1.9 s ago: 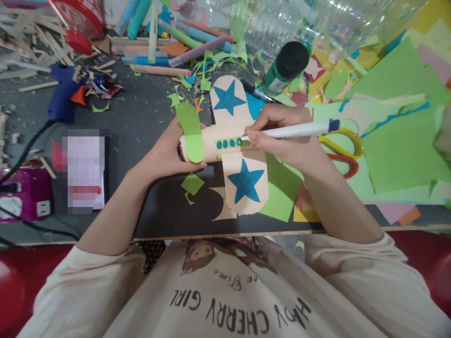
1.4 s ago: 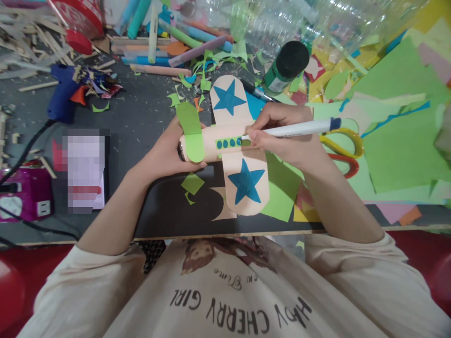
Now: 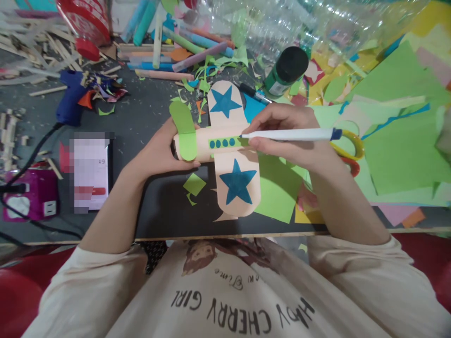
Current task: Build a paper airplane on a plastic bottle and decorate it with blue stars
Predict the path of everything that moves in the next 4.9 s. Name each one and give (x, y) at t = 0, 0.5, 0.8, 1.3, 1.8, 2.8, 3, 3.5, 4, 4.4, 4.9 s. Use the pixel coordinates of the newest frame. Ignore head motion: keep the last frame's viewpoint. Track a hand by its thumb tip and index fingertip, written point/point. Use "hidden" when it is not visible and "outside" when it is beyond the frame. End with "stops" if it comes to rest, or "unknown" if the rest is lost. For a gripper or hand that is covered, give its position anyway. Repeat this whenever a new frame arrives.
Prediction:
right hand: (243, 142)/(251, 142) (240, 142)/(251, 143) (241, 143)/(255, 146) (241, 144)/(253, 147) (241, 145)/(258, 147) (244, 141)/(258, 145) (242, 140)/(256, 146) (243, 145)/(256, 151) (243, 141)/(256, 145) (242, 148)/(257, 152) (241, 146)/(254, 152)

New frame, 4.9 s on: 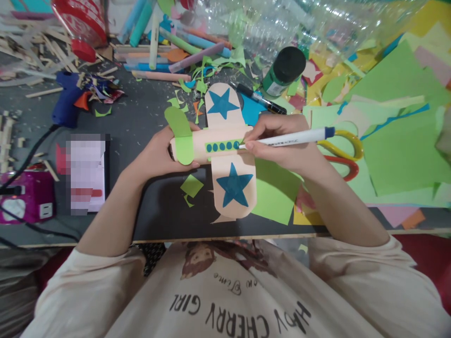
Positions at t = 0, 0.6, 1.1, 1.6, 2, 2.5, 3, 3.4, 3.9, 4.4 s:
white marker with blue end: (288, 139) (286, 141) (297, 133) (295, 141) (293, 138) (285, 144) (293, 139) (288, 143) stops
right hand: (238, 148)/(252, 153) (241, 147)/(253, 152) (246, 132)/(259, 140) (245, 147)/(252, 142) (245, 140)/(250, 145) (242, 148)/(251, 149) (245, 142)/(256, 145) (243, 145)/(256, 149) (242, 152)/(256, 154) (241, 147)/(253, 149)

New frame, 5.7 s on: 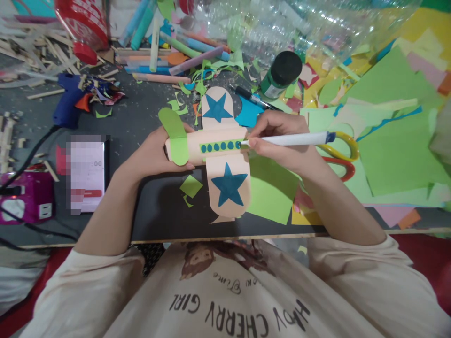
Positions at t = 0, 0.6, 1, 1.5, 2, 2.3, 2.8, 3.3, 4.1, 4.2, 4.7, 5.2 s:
white marker with blue end: (288, 140) (288, 143) (291, 140) (297, 135) (292, 138) (292, 139) (299, 133) (297, 135) (297, 132) (296, 132) (294, 136) (298, 133)
right hand: (242, 145)/(253, 149) (243, 148)/(257, 153) (245, 148)/(259, 150) (245, 143)/(258, 144) (244, 142)/(259, 145) (245, 146)/(261, 150) (246, 139)/(260, 143) (253, 142)/(263, 145) (245, 139)/(256, 142) (244, 136)/(256, 140) (244, 141)/(258, 142) (243, 143)/(261, 145)

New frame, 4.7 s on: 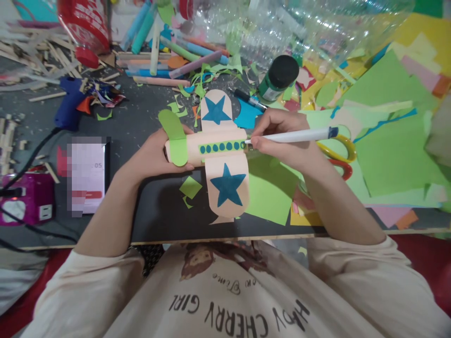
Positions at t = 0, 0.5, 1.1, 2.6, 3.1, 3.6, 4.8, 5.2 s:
plastic bottle airplane with paper wings and blue stars: (221, 146) (221, 147) (221, 146) (229, 143) (233, 129) (227, 113) (258, 128) (255, 127)
white marker with blue end: (292, 137) (295, 135) (296, 134) (294, 135) (296, 124) (288, 144) (312, 117) (266, 125)
left hand: (198, 169)/(192, 136) (199, 168)/(192, 136) (199, 168)/(192, 137) (203, 163)/(198, 133) (204, 156)/(195, 119) (198, 142)/(187, 107) (227, 150)/(219, 117) (226, 152)/(220, 118)
right hand: (243, 142)/(256, 144) (242, 145)/(259, 146) (243, 144)/(260, 144) (266, 155)/(279, 128) (271, 138)/(282, 115) (272, 136)/(280, 136) (258, 113)/(261, 120) (223, 130)/(235, 132)

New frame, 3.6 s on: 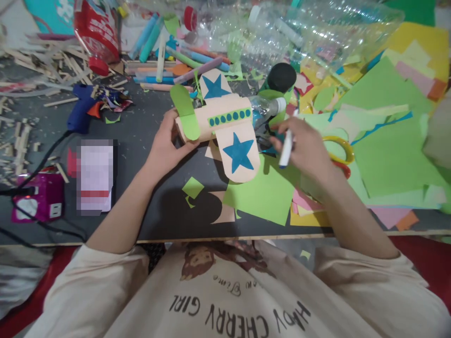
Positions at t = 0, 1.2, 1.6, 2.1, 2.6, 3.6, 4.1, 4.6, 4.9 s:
plastic bottle airplane with paper wings and blue stars: (228, 117) (258, 131) (255, 130) stops
white marker with blue end: (288, 146) (305, 121) (265, 129) (255, 136) (265, 133) (267, 151) (259, 156) (251, 164) (255, 158)
left hand: (201, 145)/(190, 112) (228, 153)/(221, 121) stops
right hand: (272, 139)/(280, 139) (256, 118)/(260, 124) (224, 133)/(235, 135) (222, 139)/(229, 140) (228, 136)/(239, 141) (234, 140)/(244, 147) (233, 143)/(238, 152) (227, 150)/(228, 157) (228, 149)/(229, 154)

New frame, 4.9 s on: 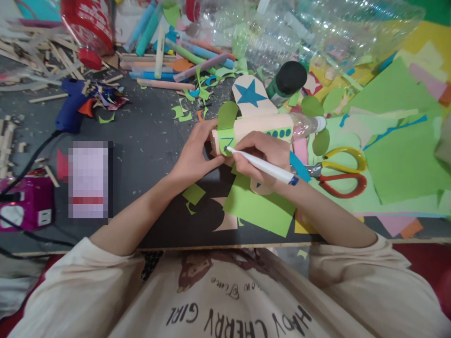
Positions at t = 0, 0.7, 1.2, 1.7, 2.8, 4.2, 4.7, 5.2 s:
white marker with blue end: (263, 165) (267, 148) (263, 148) (262, 158) (269, 159) (265, 158) (269, 160) (263, 152)
right hand: (233, 154)/(234, 160) (239, 142)/(238, 139) (236, 143)/(233, 141) (232, 155)/(233, 160) (238, 153)/(248, 162) (236, 152)/(239, 160) (240, 154)/(248, 162) (234, 149)/(233, 148)

